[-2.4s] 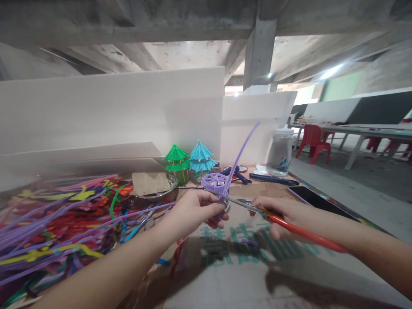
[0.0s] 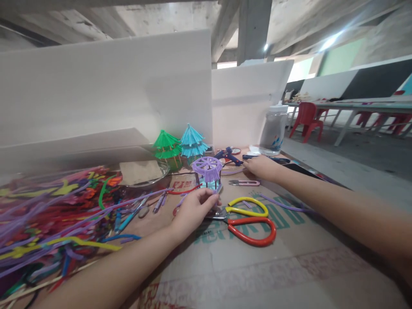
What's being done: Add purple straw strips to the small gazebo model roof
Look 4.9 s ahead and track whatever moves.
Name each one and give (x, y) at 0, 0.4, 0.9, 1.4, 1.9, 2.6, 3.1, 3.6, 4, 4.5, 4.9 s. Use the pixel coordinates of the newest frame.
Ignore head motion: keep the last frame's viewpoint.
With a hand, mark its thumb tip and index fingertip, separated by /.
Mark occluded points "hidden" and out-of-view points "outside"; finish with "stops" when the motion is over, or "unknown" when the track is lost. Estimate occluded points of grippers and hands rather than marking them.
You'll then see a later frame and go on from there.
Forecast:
long purple pipe cleaner: (236, 171) (241, 164) (240, 168) (234, 168) (237, 170) (231, 166) (232, 165) (214, 160) (216, 156) (211, 169) (216, 168)
short purple pipe cleaner piece: (218, 191) (218, 192) (219, 192) (219, 197) (218, 199) (218, 198) (217, 198) (215, 192) (217, 193) (214, 198) (217, 200)
left hand: (221, 195)/(219, 201) (221, 196)/(219, 200) (221, 198)/(220, 203) (223, 203)/(222, 207) (221, 199)/(219, 205) (222, 201)/(221, 205) (223, 201)/(222, 204) (219, 194)/(219, 196) (222, 196)/(223, 198) (218, 193)/(218, 199) (222, 198)/(222, 204)
right hand: (250, 167)/(247, 167) (236, 178)/(235, 178) (225, 187)/(226, 187) (221, 193)/(221, 192) (219, 195)/(220, 197) (219, 194)/(220, 195) (219, 195)/(224, 198) (216, 201)/(221, 209) (217, 206)/(220, 215) (216, 215)/(223, 213) (216, 215)/(227, 208)

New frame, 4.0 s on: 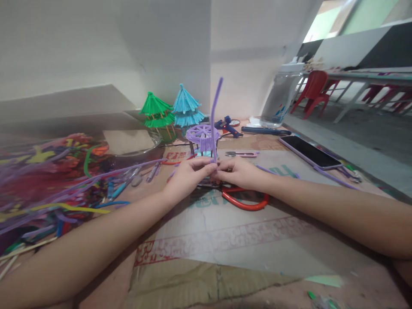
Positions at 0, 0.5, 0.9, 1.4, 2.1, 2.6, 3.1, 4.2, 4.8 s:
red and yellow scissors: (229, 191) (229, 191) (229, 191) (229, 188) (227, 184) (251, 147) (255, 158) hidden (255, 158)
long purple pipe cleaner: (213, 123) (207, 138) (213, 137) (214, 125) (194, 78) (185, 65) (209, 97) stops
short purple pipe cleaner piece: (213, 162) (210, 168) (212, 169) (211, 167) (187, 142) (180, 135) (195, 146) stops
left hand: (218, 165)/(218, 168) (214, 163)/(213, 168) (218, 167)/(217, 173) (215, 164)/(214, 172) (194, 135)/(194, 146) (186, 128)/(188, 142) (197, 147)/(199, 154) stops
right hand: (212, 175)/(215, 183) (211, 184)/(219, 182) (211, 184)/(222, 177) (219, 188)/(226, 181) (247, 185)/(219, 178) (243, 162)/(233, 141) (242, 172)/(236, 157) unknown

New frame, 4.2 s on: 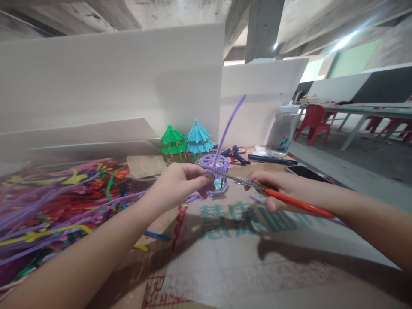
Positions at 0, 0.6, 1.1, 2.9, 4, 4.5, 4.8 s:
long purple pipe cleaner: (225, 136) (224, 135) (222, 140) (229, 163) (230, 166) (235, 164) (235, 164)
short purple pipe cleaner piece: (210, 176) (211, 177) (211, 177) (220, 195) (223, 201) (219, 187) (221, 190)
short purple pipe cleaner piece: hidden hidden hidden hidden hidden (224, 203) (234, 215)
left hand: (213, 178)/(214, 183) (213, 180)/(214, 184) (213, 180)/(213, 185) (224, 198)/(222, 204) (228, 206)/(223, 207) (220, 198)/(225, 188) (221, 196)/(225, 193)

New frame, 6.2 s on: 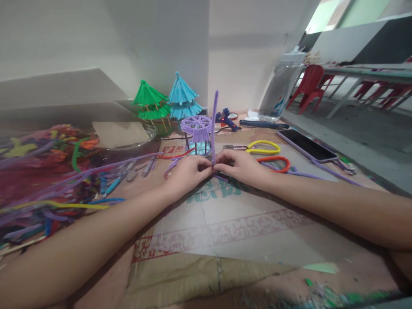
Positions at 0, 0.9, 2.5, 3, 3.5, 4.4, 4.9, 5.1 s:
long purple pipe cleaner: (213, 129) (225, 128) (235, 123) (230, 97) (217, 42) (237, 94) (244, 92) (242, 94)
short purple pipe cleaner piece: (212, 164) (214, 167) (215, 160) (203, 144) (186, 123) (203, 141) stops
left hand: (215, 168)/(213, 174) (218, 172)/(215, 175) (219, 165)/(218, 172) (209, 149)/(206, 159) (194, 128)/(190, 142) (209, 147)/(203, 158) (210, 151)/(206, 161) (210, 151)/(206, 161)

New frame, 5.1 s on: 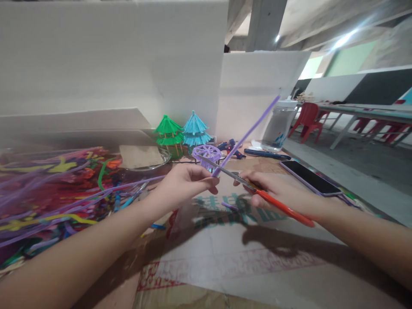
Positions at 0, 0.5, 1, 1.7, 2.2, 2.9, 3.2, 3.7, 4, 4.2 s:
red and yellow scissors: (256, 191) (254, 188) (250, 187) (239, 199) (254, 191) stops
long purple pipe cleaner: (247, 136) (231, 147) (230, 157) (228, 169) (230, 172) (233, 156) (240, 171) (234, 171) (226, 176) (229, 175)
short purple pipe cleaner piece: (216, 173) (215, 174) (212, 175) (214, 181) (212, 185) (221, 187) (219, 187) (220, 190) (218, 193) (220, 199)
left hand: (220, 180)/(216, 188) (218, 182)/(216, 188) (215, 181)/(211, 189) (211, 185)/(211, 188) (211, 190)/(212, 189) (221, 187)/(219, 193) (223, 192)/(224, 197) (224, 197)/(225, 202) (222, 203)/(222, 204) (221, 203)/(220, 203)
right hand: (241, 202)/(236, 188) (246, 199)/(239, 193) (239, 199)/(240, 196) (244, 203)/(230, 193) (238, 175)/(239, 177) (232, 161)/(236, 168) (228, 185)/(228, 185) (225, 189)/(227, 193) (224, 196)/(225, 199) (228, 195)/(227, 196)

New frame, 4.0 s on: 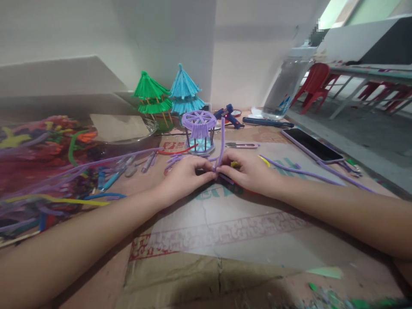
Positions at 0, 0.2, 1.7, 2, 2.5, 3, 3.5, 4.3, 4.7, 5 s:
long purple pipe cleaner: (222, 144) (225, 143) (211, 146) (210, 145) (210, 144) (213, 146) (220, 140) stops

